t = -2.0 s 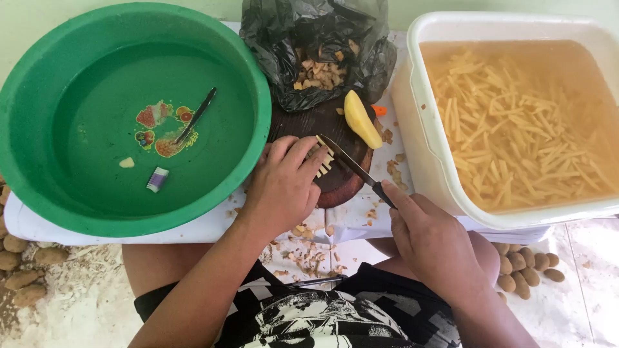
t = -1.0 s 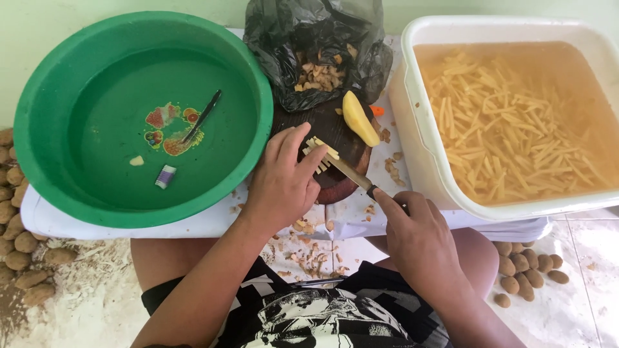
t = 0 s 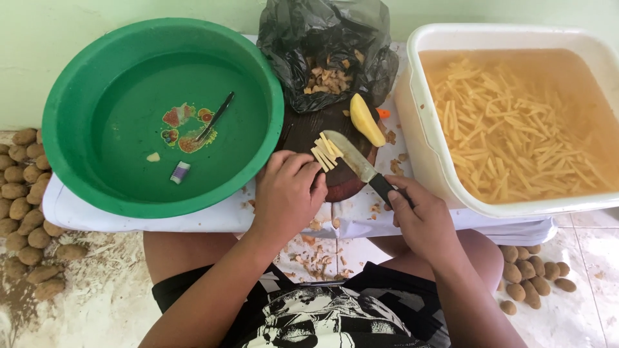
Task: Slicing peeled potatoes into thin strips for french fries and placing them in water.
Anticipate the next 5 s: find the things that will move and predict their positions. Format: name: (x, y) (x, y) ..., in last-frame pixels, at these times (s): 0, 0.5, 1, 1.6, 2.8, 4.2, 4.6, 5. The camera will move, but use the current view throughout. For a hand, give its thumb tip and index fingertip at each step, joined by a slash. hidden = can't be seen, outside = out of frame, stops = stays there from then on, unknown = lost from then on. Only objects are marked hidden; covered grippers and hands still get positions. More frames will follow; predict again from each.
black-handled kitchen knife: (366, 171) (362, 181) (361, 183) (360, 185) (537, 139) (360, 170) (350, 165) (345, 160)
peeled potato half: (366, 120) (366, 120) (366, 120) (366, 120) (371, 123) (327, 151) stops
left hand: (323, 173)/(319, 167) (326, 166)/(326, 162) (329, 177)/(321, 170) (326, 182)/(328, 159) (343, 140)/(368, 132) (325, 176)/(317, 146) (336, 176)/(324, 145) (335, 175)/(325, 144)
right hand: (396, 192)/(385, 179) (393, 200)/(381, 189) (391, 206)/(379, 195) (390, 205)/(376, 194) (561, 192)/(570, 160) (373, 214)/(373, 180) (367, 211)/(361, 179) (360, 221)/(360, 179)

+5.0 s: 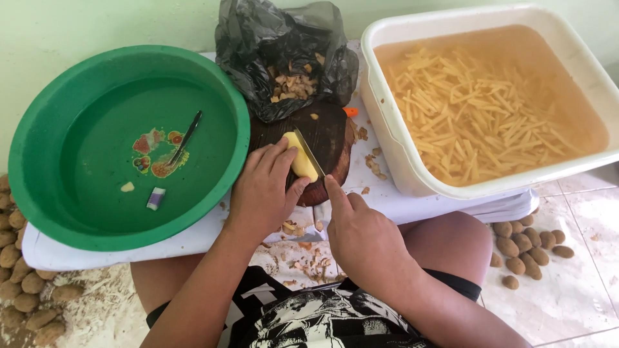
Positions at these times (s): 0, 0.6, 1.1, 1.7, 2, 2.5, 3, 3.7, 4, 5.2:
right hand: (337, 220)/(332, 179) (330, 226)/(327, 184) (336, 207)/(329, 174) (339, 220)/(332, 179) (342, 224)/(334, 181) (329, 222)/(322, 185) (338, 211)/(325, 173) (342, 223)/(332, 184) (331, 227)/(326, 181) (336, 227)/(330, 188)

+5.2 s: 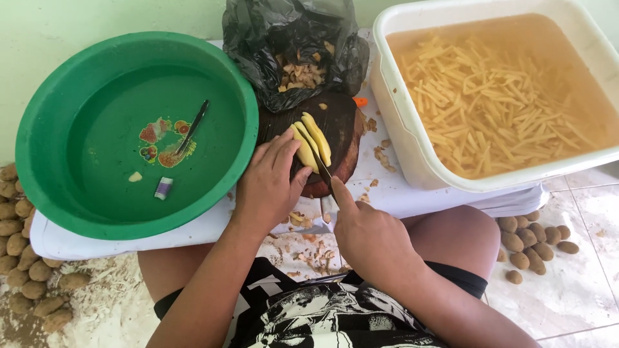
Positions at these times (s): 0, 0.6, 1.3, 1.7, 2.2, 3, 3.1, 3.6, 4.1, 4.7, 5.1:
black-handled kitchen knife: (321, 166) (323, 161) (318, 162) (315, 159) (306, 153) (323, 170) (323, 169) (319, 174) (309, 167) (303, 162) (296, 166)
left hand: (309, 168)/(297, 142) (309, 168)/(296, 144) (307, 168)/(295, 145) (306, 168)/(294, 145) (310, 166)/(295, 144) (302, 168)/(298, 160) (304, 168)/(301, 157) (303, 158)/(289, 144) (299, 169)/(288, 150) (296, 170)/(284, 150) (290, 173)/(284, 148)
right hand: (343, 220)/(338, 180) (351, 214)/(344, 175) (349, 221)/(340, 177) (346, 221)/(335, 177) (330, 212)/(321, 174) (349, 212)/(342, 181) (351, 214)/(343, 181) (344, 216)/(334, 183) (336, 218)/(325, 183) (335, 216)/(322, 177) (341, 223)/(312, 183)

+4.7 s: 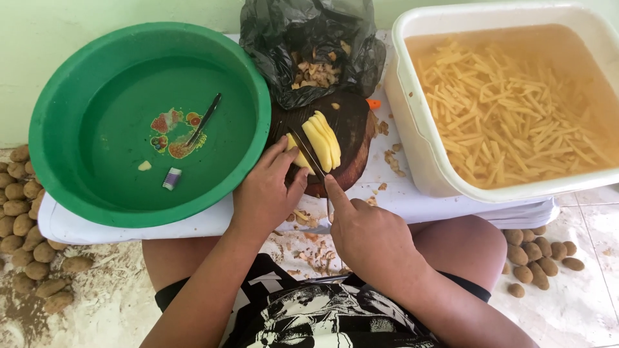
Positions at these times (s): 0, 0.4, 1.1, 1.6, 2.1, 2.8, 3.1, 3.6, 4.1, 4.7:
black-handled kitchen knife: (312, 162) (305, 166) (326, 185) (313, 168) (307, 163) (320, 186) (315, 162) (313, 172) (305, 166) (322, 191)
left hand: (305, 171)/(294, 149) (299, 173)/(294, 148) (301, 172)/(290, 150) (299, 171)/(291, 150) (300, 171)/(290, 153) (301, 172)/(290, 151) (302, 172)/(290, 150) (289, 173)/(290, 153) stops
right hand: (341, 219)/(331, 179) (347, 227)/(320, 185) (363, 250)/(352, 208) (344, 227)/(332, 185) (344, 226)/(325, 182) (347, 242)/(337, 203) (343, 223)/(334, 183) (348, 231)/(332, 189) (334, 222)/(323, 186) (351, 242)/(340, 203)

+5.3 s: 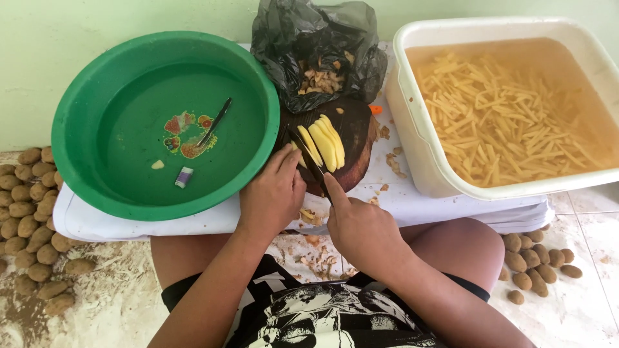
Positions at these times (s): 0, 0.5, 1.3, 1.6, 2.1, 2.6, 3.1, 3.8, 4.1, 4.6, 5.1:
black-handled kitchen knife: (314, 168) (336, 162) (316, 171) (312, 167) (321, 177) (339, 178) (344, 173) (326, 170) (320, 163) (327, 173) (346, 186)
left hand: (295, 171)/(299, 151) (296, 171)/(300, 151) (295, 172)/(298, 151) (295, 171)/(298, 152) (295, 170)/(293, 155) (299, 176)/(307, 152) (311, 171)/(304, 149) stops
right hand: (337, 213)/(329, 179) (357, 210)/(353, 174) (343, 222)/(334, 184) (344, 226)/(328, 185) (345, 226)/(339, 185) (358, 222)/(356, 182) (364, 218)/(363, 176) (346, 217)/(344, 180) (350, 216)/(336, 180) (354, 222)/(345, 187) (378, 237)/(367, 196)

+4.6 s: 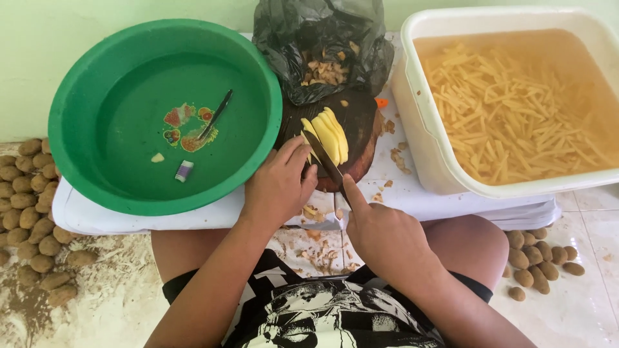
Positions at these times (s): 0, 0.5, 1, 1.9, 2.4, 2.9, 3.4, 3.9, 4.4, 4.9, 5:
black-handled kitchen knife: (331, 168) (350, 182) (348, 175) (339, 167) (335, 161) (326, 153) (326, 155) (325, 153) (324, 153) (321, 152) (318, 150)
right hand: (357, 218)/(349, 183) (382, 234)/(372, 193) (373, 219)/(366, 180) (365, 212)/(356, 175) (364, 213)/(355, 178) (353, 199)/(342, 169) (356, 196)/(345, 166) (354, 195)/(343, 166) (353, 197)/(343, 167) (355, 198)/(340, 167) (353, 200)/(335, 165)

